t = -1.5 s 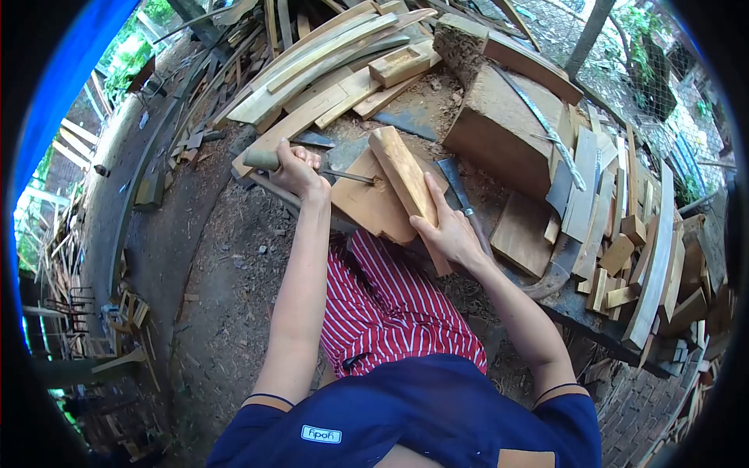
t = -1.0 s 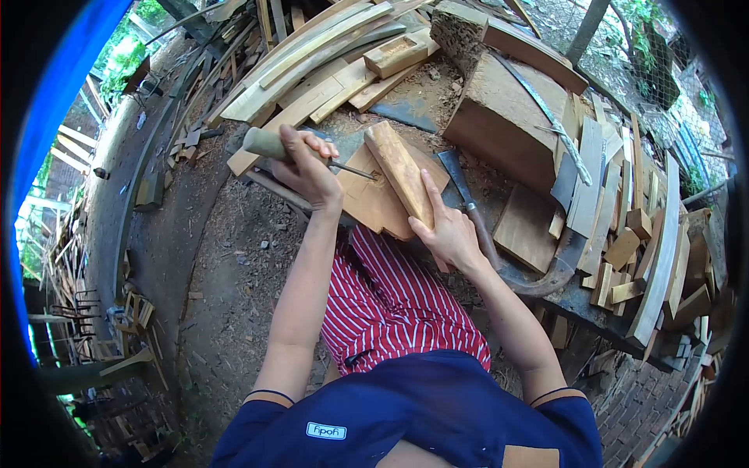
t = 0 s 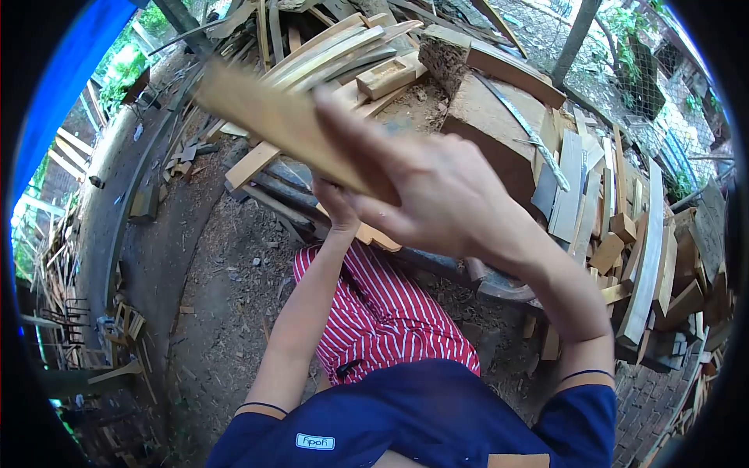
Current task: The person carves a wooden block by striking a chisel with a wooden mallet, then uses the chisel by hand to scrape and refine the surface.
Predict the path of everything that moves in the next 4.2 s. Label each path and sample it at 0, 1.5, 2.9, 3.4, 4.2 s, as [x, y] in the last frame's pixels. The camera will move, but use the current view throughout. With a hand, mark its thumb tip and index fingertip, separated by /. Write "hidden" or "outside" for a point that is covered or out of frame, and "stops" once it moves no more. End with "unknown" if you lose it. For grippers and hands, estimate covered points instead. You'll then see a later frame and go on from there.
narrow chisel with pale green handle: hidden [285, 142] [317, 171] [307, 173] [291, 175]
long wooden mallet stick: [307, 135] [409, 212] [390, 132] [287, 162] [393, 199]
left hand: [352, 162]/[334, 159] [287, 107]/[288, 121] [337, 144]/[333, 161] [330, 156]/[331, 167] [295, 145]/[298, 168]
right hand: [377, 197]/[340, 101] [409, 237]/[431, 200] [393, 190]/[432, 112] [363, 233]/[327, 132] [398, 234]/[416, 185]

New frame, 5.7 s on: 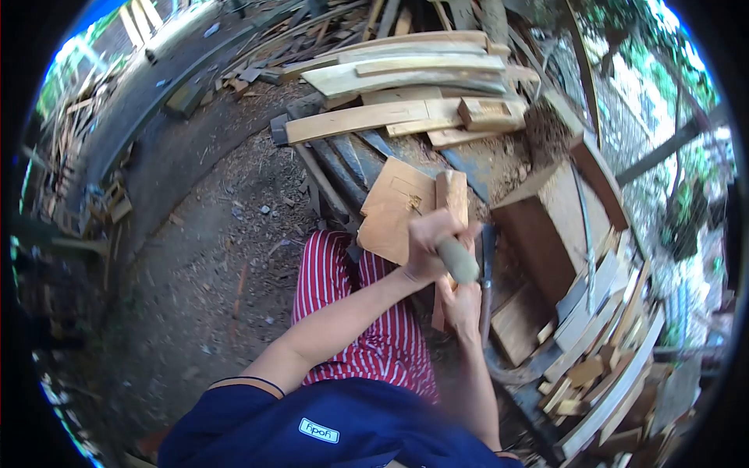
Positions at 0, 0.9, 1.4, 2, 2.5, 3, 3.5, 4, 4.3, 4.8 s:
narrow chisel with pale green handle: [440, 241] [436, 225] [411, 202] [393, 165] [427, 189] [443, 258] [431, 270] [432, 265] [428, 255] [423, 201]
long wooden mallet stick: [451, 234] [490, 252] [489, 252] [439, 246] [441, 250] [440, 232] [443, 237] [440, 235] [440, 236] [588, 275]
left hand: [478, 229]/[456, 239] [483, 212]/[463, 224] [435, 176]/[428, 198] [428, 143]/[417, 160] [462, 177]/[440, 191] [476, 275]/[461, 269] [457, 296]/[452, 289] [460, 283]/[448, 275] [455, 272]/[443, 263] [461, 198]/[446, 200]
right hand: [440, 276]/[475, 239] [461, 333]/[514, 294] [460, 298]/[518, 261] [427, 275]/[464, 243] [428, 277]/[465, 242] [431, 282]/[465, 259] [435, 285]/[448, 262] [437, 274]/[468, 244] [439, 274]/[465, 247] [515, 332]/[596, 290]

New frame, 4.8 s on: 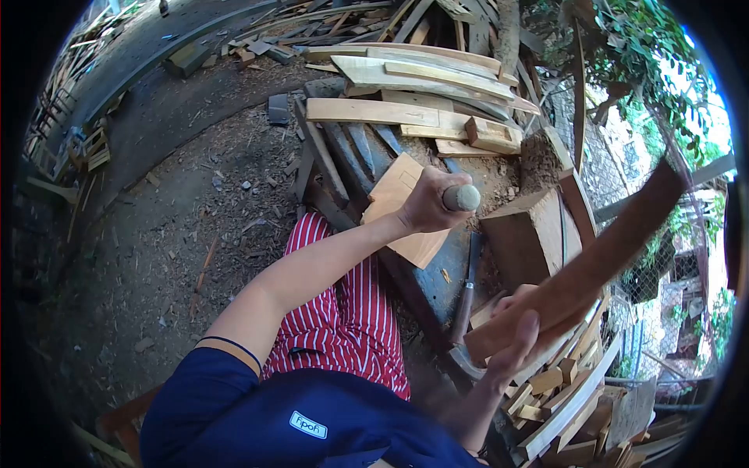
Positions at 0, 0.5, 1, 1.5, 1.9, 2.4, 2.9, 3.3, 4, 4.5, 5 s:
narrow chisel with pale green handle: [442, 197] [445, 207] [419, 251] [433, 173] [449, 263] [364, 199] [388, 139] [491, 249] [471, 242] [458, 243] [456, 235]
long wooden mallet stick: [579, 275] [494, 223] [447, 245] [445, 244] [449, 234] [446, 247] [439, 256] [436, 248] [436, 251] [492, 255] [547, 282]
left hand: [476, 201]/[463, 199] [475, 223]/[472, 211] [442, 267]/[432, 264] [464, 166]/[453, 167] [473, 286]/[477, 279] [387, 207]/[375, 182] [424, 151]/[412, 130] [528, 274]/[511, 264] [506, 258]/[489, 251] [491, 263]/[475, 255] [487, 249]/[474, 246]
right hand: [524, 314]/[581, 292] [471, 298]/[529, 243] [437, 269]/[472, 242] [431, 271]/[469, 245] [431, 275]/[473, 246] [433, 272]/[470, 246] [426, 285]/[461, 254] [425, 285]/[446, 266] [425, 283]/[445, 270] [473, 289]/[503, 262] [479, 336]/[540, 303]

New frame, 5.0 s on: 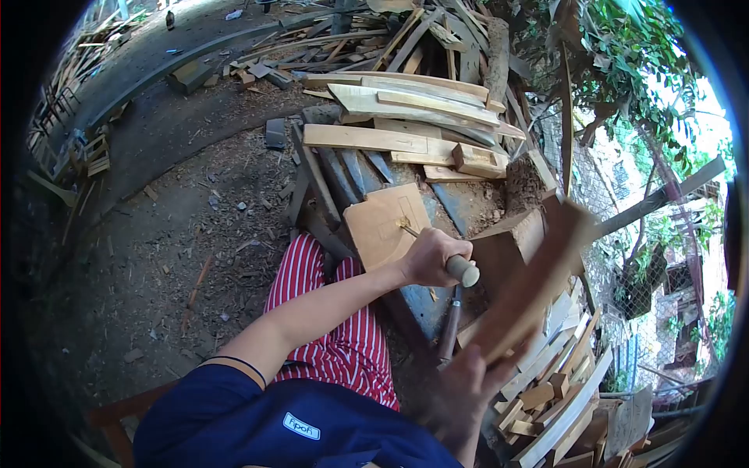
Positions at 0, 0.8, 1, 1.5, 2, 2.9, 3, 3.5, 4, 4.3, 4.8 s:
narrow chisel with pale green handle: [440, 253] [441, 268] [427, 285] [430, 221] [436, 210] [465, 253] [461, 253] [458, 244] [455, 242] [455, 244] [397, 187]
long wooden mallet stick: [527, 292] [425, 270] [424, 268] [424, 278] [427, 275] [424, 276] [425, 273] [464, 289] [547, 303] [533, 296] [427, 274]
left hand: [469, 265]/[457, 263] [472, 280]/[459, 276] [452, 302]/[443, 298] [457, 209]/[444, 214] [466, 199]/[451, 209] [495, 265]/[483, 259] [488, 267]/[485, 257] [490, 252]/[480, 248] [481, 253]/[473, 248] [481, 254]/[472, 249] [420, 165]/[415, 182]
right hand: [463, 345]/[521, 313] [414, 303]/[427, 293] [418, 305]/[448, 283] [413, 300]/[448, 276] [415, 300]/[450, 275] [415, 298]/[439, 285] [415, 298]/[441, 284] [455, 303]/[479, 280] [506, 334]/[539, 307] [497, 331]/[547, 308] [413, 297]/[450, 273]

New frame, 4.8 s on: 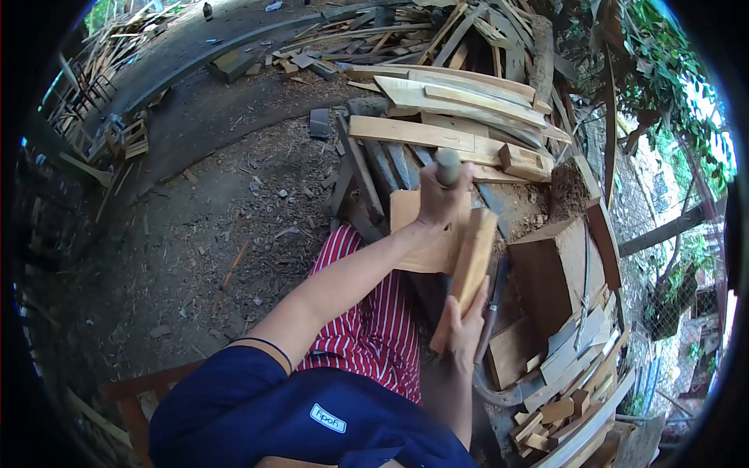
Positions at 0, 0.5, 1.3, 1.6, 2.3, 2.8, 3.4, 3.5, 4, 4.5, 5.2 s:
narrow chisel with pale green handle: [445, 185] [494, 220] [498, 266] [504, 257] [506, 236] [502, 239] [455, 185] [440, 180] [508, 351] [567, 387] [563, 381]
long wooden mallet stick: [467, 276] [458, 283] [459, 274] [459, 275] [559, 262] [609, 303] [483, 277] [484, 273] [494, 276] [492, 269] [492, 269]
flat square wooden block with carved recess: [428, 232] [428, 232] [428, 232] [428, 232] [428, 232] [428, 232] [436, 235] [437, 234] [444, 237] [444, 237] [432, 228]
wide chisel with dark brown handle: [493, 308] [493, 308] [493, 308] [493, 308] [493, 308] [493, 308] [493, 308] [493, 308] [493, 308] [493, 308] [508, 319]
left hand: [469, 164]/[463, 181] [522, 233]/[522, 226] [521, 283]/[524, 276] [526, 271]/[528, 264] [534, 243]/[532, 234] [526, 246]/[527, 237] [477, 166]/[471, 182] [459, 155]/[456, 174] [486, 378]/[514, 374] [432, 290]/[449, 270] [403, 232]/[391, 205]
right hand: [451, 298]/[490, 276] [448, 299]/[486, 277] [448, 300]/[473, 287] [449, 300]/[478, 283] [536, 307]/[580, 274] [568, 326]/[598, 300] [473, 296]/[509, 279] [476, 289]/[510, 273] [523, 344]/[511, 333] [570, 373]/[588, 366] [505, 328]/[507, 317]

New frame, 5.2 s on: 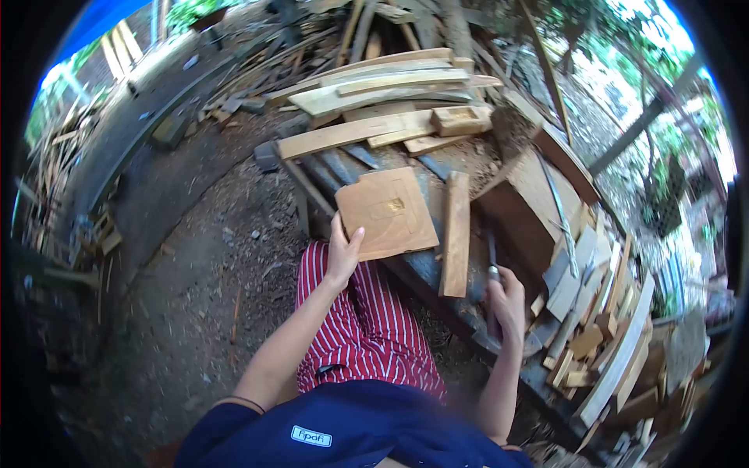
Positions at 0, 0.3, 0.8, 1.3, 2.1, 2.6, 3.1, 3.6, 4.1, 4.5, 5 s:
wide chisel with dark brown handle: [493, 273] [465, 285] [420, 254] [415, 240] [439, 241] [423, 251] [421, 245] [426, 246] [426, 246] [415, 242] [426, 250]
left hand: [358, 228]/[340, 208] [348, 207]/[330, 179] [396, 179]/[401, 166] [396, 179]/[399, 168] [393, 181]/[387, 167] [383, 190]/[374, 173] [386, 190]/[379, 174] [383, 185]/[379, 171] [380, 182]/[381, 172] [378, 184]/[376, 174] [378, 222]/[362, 216]
right hand: [491, 282]/[491, 271] [466, 292]/[459, 280] [417, 266]/[426, 235] [413, 253]/[422, 223] [435, 264]/[454, 226] [422, 268]/[420, 239] [426, 263]/[421, 239] [434, 261]/[423, 237] [434, 260]/[421, 234] [419, 259]/[414, 232] [426, 258]/[424, 235]

